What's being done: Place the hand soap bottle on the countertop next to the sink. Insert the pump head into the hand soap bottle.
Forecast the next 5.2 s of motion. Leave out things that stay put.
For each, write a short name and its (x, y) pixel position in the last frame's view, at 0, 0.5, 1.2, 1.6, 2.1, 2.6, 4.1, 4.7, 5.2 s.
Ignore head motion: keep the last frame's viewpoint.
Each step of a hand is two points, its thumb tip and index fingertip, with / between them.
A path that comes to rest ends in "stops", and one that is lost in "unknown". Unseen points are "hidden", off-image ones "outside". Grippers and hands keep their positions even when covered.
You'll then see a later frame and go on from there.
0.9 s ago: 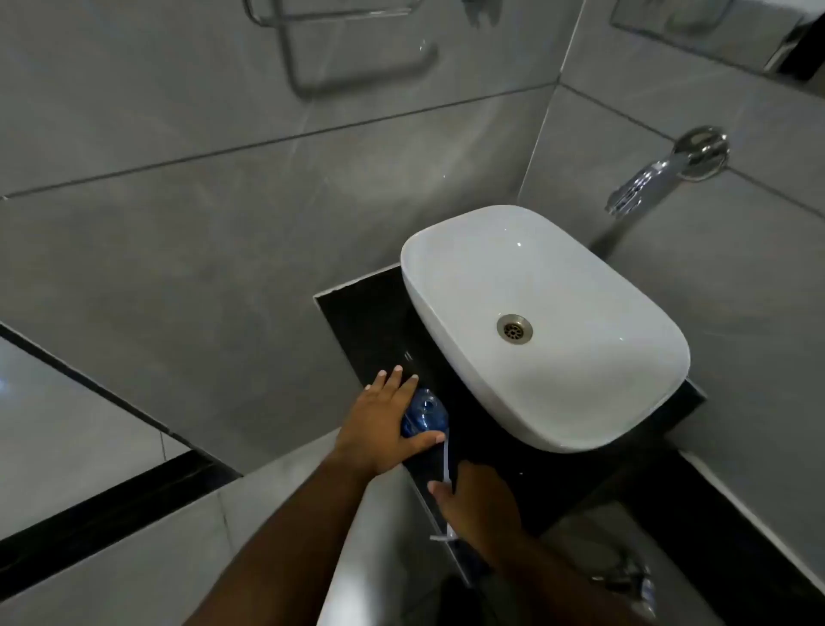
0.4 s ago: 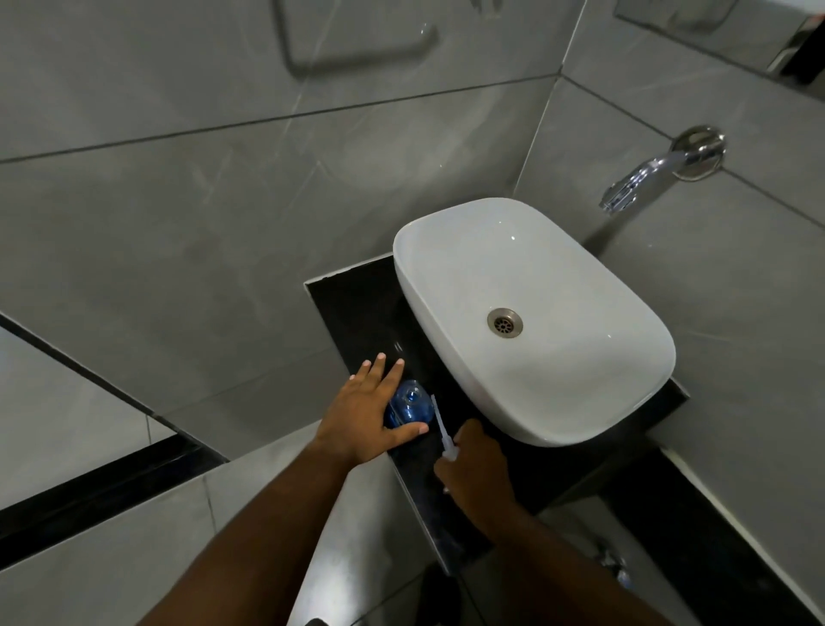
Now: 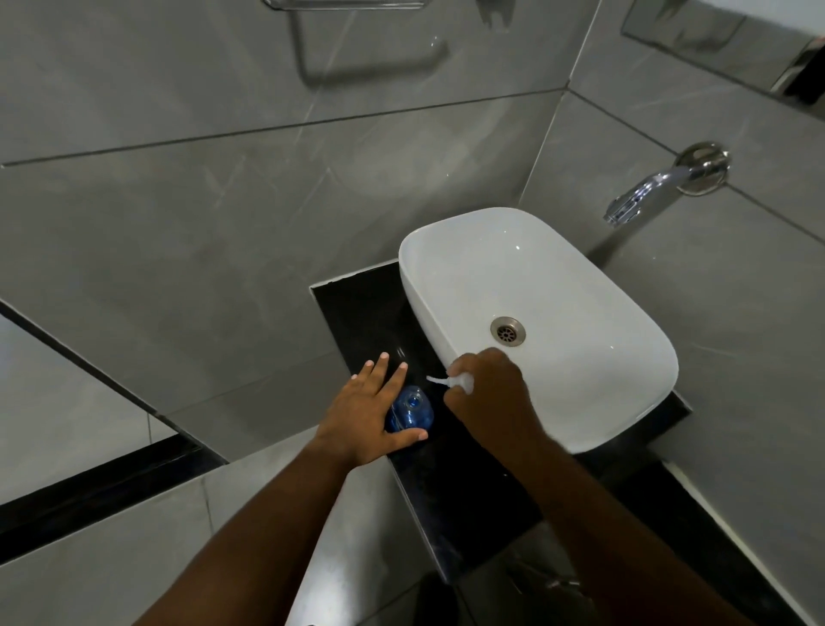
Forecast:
white pump head with tube: (459, 382) (435, 369) (414, 399) (415, 397) stops
left hand: (423, 432)/(401, 361) (424, 430)/(399, 360) (422, 433)/(405, 353) (425, 431)/(403, 354) (430, 429)/(410, 349) stops
right hand: (454, 386)/(452, 373) (427, 373)/(422, 356) (409, 434)/(411, 393) (410, 408)/(409, 394) (408, 405)/(413, 389) (414, 404)/(418, 390) (407, 409)/(406, 387) (413, 407)/(417, 395) (412, 407)/(419, 394)

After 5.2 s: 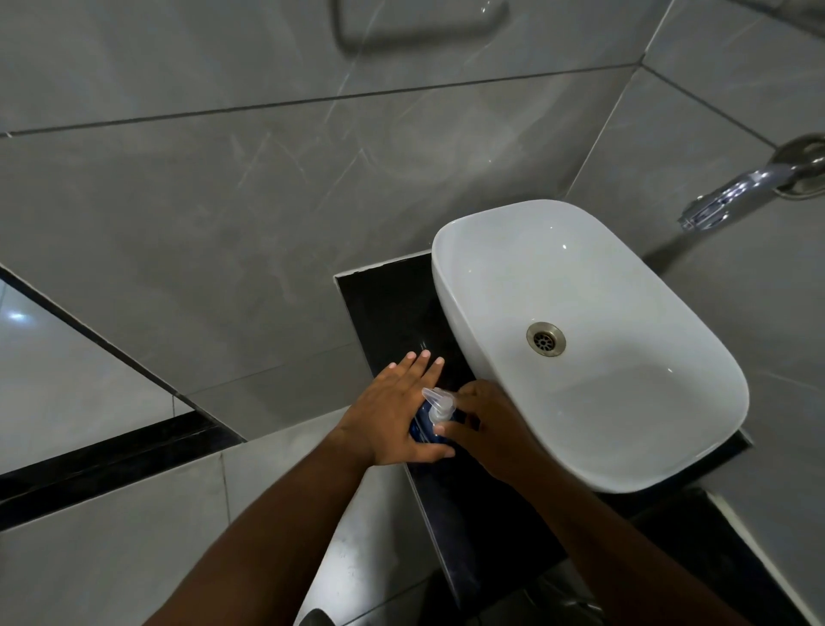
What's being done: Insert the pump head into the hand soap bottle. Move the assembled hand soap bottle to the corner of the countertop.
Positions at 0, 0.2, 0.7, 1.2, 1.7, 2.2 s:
left hand: (455, 446)/(441, 355) (455, 445)/(441, 353) (454, 446)/(443, 354) (446, 442)/(447, 358) (449, 447)/(448, 358) (446, 466)/(417, 378)
right hand: (437, 421)/(447, 407) (434, 422)/(446, 414) (432, 419)/(436, 405) (427, 417)/(432, 397) (446, 405)/(433, 395) (443, 431)/(448, 392)

